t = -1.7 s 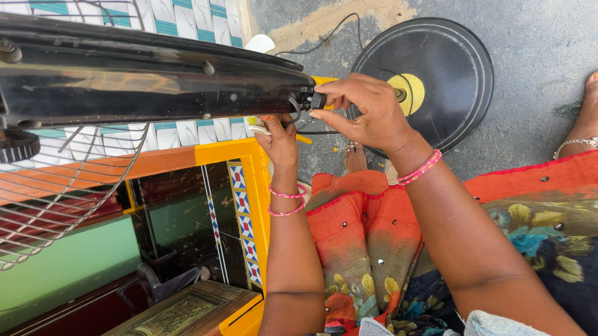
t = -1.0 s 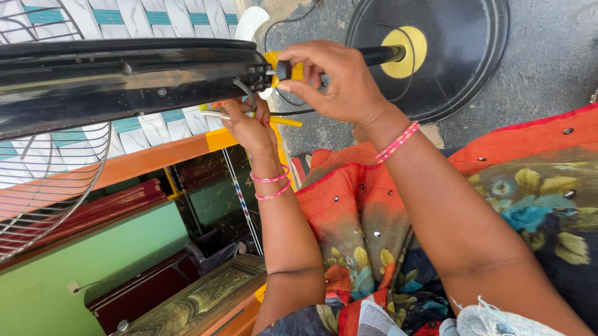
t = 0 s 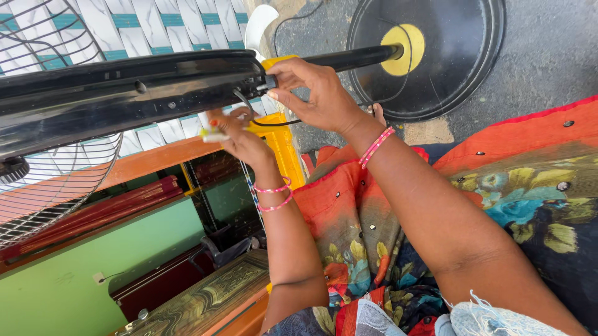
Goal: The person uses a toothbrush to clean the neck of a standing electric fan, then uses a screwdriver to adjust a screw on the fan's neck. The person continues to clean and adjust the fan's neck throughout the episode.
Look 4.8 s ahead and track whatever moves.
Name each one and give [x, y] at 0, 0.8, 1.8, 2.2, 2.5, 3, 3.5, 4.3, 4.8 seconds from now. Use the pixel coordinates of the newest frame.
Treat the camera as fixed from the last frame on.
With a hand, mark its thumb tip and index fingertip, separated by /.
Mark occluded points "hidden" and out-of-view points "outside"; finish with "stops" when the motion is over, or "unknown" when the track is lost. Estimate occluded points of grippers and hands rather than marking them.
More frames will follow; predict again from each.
black pedestal fan: [182, 86] [169, 77] [147, 61] [146, 65] [141, 78] [140, 93] [143, 97] [145, 104] [147, 103]
black knob screw: [270, 82] [263, 74] [252, 74] [252, 79] [253, 80] [254, 86] [277, 64] hidden hidden
yellow and white toothbrush: [229, 133] [150, 116] [130, 98] [129, 102] [127, 113] [130, 125] [135, 131] [138, 137] [135, 137]
left hand: [210, 123]/[208, 104] [129, 76]/[121, 69] [87, 52]/[98, 39] [85, 63]/[103, 53] [82, 82]/[94, 70] [83, 102]/[96, 88] [85, 101]/[101, 88] [96, 105]/[104, 96] [90, 103]/[104, 97]
right hand: [272, 95]/[272, 74] [266, 89]/[265, 68] [251, 88]/[254, 62] [253, 94]/[252, 66] [254, 96]/[254, 68] [254, 99]/[254, 73] [266, 73]/[263, 55] [250, 96]/[244, 72] [254, 96]/[246, 72]

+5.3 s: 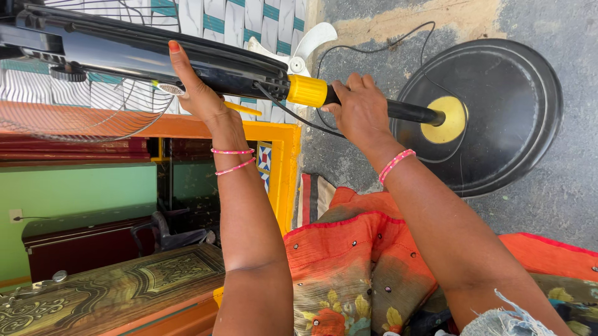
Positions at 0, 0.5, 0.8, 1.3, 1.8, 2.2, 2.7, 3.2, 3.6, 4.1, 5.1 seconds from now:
black pedestal fan: [222, 70] [222, 71] [225, 69] [228, 70] [228, 77] [229, 78] [235, 88] [229, 105] [222, 119] [231, 129] [241, 107]
yellow and white toothbrush: [201, 99] [197, 98] [177, 88] [202, 94] [184, 100] [177, 94] [184, 106] [194, 130] [190, 146] [188, 155] [199, 130]
left hand: [176, 49]/[181, 43] [171, 60]/[175, 51] [157, 66]/[162, 33] [168, 56]/[182, 35] [175, 65]/[184, 46] [176, 70]/[176, 35] [178, 75]/[189, 53] [176, 95]/[188, 87] [169, 114]/[180, 104] [177, 130]/[188, 117] [192, 102]/[207, 84]
right hand: [325, 109]/[335, 84] [324, 113]/[335, 87] [326, 115]/[335, 86] [328, 114]/[339, 85] [330, 115]/[339, 86] [326, 125]/[337, 97] [329, 134]/[336, 105] [327, 139]/[331, 111] [321, 145]/[323, 115] [329, 152]/[330, 135] [345, 151]/[348, 134]

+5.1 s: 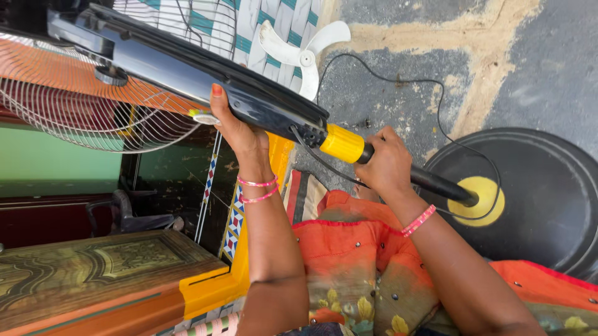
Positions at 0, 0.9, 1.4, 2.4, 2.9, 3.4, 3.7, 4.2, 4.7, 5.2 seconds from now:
black pedestal fan: [262, 103] [279, 108] [274, 115] [282, 113] [281, 111] [276, 122] [281, 121] stops
yellow and white toothbrush: [215, 121] [213, 122] [211, 128] [218, 129] [220, 129] [217, 140] [219, 135] [224, 144] [224, 140] [218, 137]
left hand: [215, 91]/[228, 72] [226, 82]/[228, 65] [225, 86]/[222, 74] [224, 93]/[234, 79] [230, 88]/[229, 74] [226, 107]/[231, 89] [234, 102]/[234, 87] [232, 99]/[226, 84] [233, 109]/[241, 89] [229, 100]/[229, 85]
right hand: [358, 160]/[363, 144] [340, 175]/[351, 159] [333, 172]/[344, 161] [355, 177]/[361, 166] [352, 173]/[360, 162] [345, 195]/[350, 185] [345, 189]/[354, 176] [354, 173]/[362, 159] [353, 186]/[355, 164] [349, 180]/[359, 164]

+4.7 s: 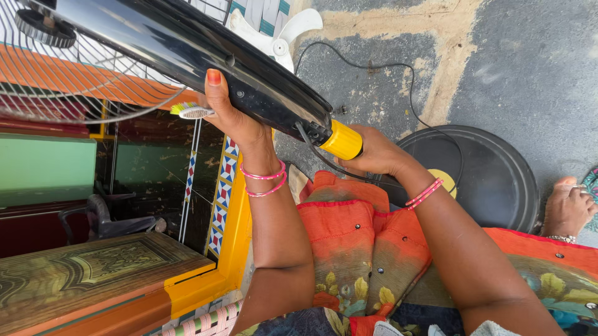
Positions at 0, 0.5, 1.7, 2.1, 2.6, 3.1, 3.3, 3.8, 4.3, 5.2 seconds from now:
black pedestal fan: [267, 91] [264, 92] [258, 99] [266, 91] [278, 89] [277, 88] [269, 91] [276, 96] stops
black knob screw: hidden hidden hidden hidden [397, 101] [335, 122] [330, 118] [324, 124] [320, 131] [319, 133]
yellow and white toothbrush: [204, 113] [196, 111] [192, 116] [195, 104] [205, 95] [207, 99] [202, 108] [207, 111] [213, 112] [214, 114]
left hand: [212, 76]/[218, 58] [207, 67]/[206, 55] [202, 84]/[212, 68] [205, 76]/[216, 57] [221, 65]/[213, 49] [221, 58]/[213, 46] [214, 64]/[207, 53] [222, 66]/[213, 58] [229, 68]/[218, 58] [230, 68]/[219, 59]
right hand: [337, 162]/[338, 142] [333, 158]/[342, 141] [330, 166]/[330, 145] [330, 165]/[331, 140] [389, 114]/[382, 101] [333, 134]/[324, 114] [332, 128]/[323, 108] [327, 133]/[320, 111] [320, 143]/[320, 122] [324, 147]/[318, 128]

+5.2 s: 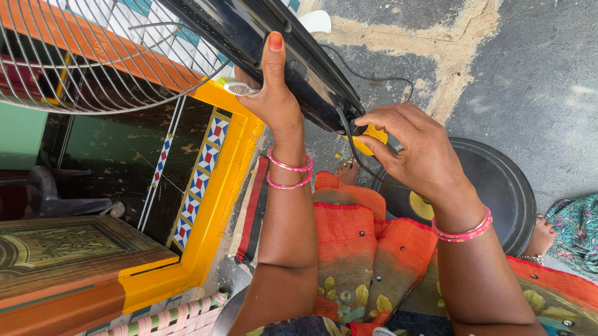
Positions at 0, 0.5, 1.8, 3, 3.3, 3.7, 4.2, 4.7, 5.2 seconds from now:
black pedestal fan: [316, 84] [321, 84] [323, 83] [332, 78] [337, 82] [339, 85] stops
black knob screw: [358, 126] [368, 123] hidden hidden [402, 127] stops
yellow and white toothbrush: [245, 90] [249, 92] [253, 91] [293, 88] [299, 90] [303, 91] [303, 89] [300, 92] [299, 93]
left hand: [277, 45]/[260, 35] [285, 47]/[268, 37] [290, 46]/[276, 37] [330, 44]/[310, 38] [337, 44]/[316, 36] [345, 47]/[323, 38] [346, 47]/[329, 40] [340, 49]/[320, 38] [338, 50]/[319, 40]
right hand: [359, 141]/[360, 120] [359, 119]/[376, 132] [368, 119]/[385, 139] [403, 124]/[409, 114] [394, 139]/[400, 115] [402, 115]/[425, 137] [394, 149]/[409, 123] [404, 119]/[425, 142] [395, 144]/[408, 120]

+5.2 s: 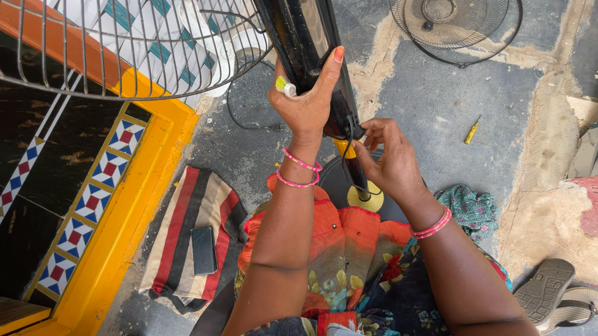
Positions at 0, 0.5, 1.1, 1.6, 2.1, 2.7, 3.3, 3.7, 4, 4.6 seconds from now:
black pedestal fan: [329, 88] [328, 88] [330, 88] [330, 88] [333, 88] [322, 65] [318, 57] [319, 64] [320, 67] [322, 78]
yellow and white toothbrush: [287, 88] [288, 88] [287, 88] [286, 88] [288, 86] [286, 85] [290, 88] [293, 92] [295, 95] [301, 103]
left hand: [337, 55]/[315, 43] [340, 57]/[316, 43] [338, 58]/[315, 44] [337, 57]/[315, 42] [341, 54]/[317, 40] [334, 60]/[315, 50] [314, 84]/[303, 52] unknown
right hand: [355, 145]/[368, 125] [363, 123]/[364, 143] [355, 146]/[364, 124] [364, 129]/[365, 147] [337, 173]/[351, 168] [329, 151]/[311, 137] [314, 96]/[317, 109] [307, 76]/[297, 61] [344, 63]/[340, 45] [309, 93]/[323, 114]

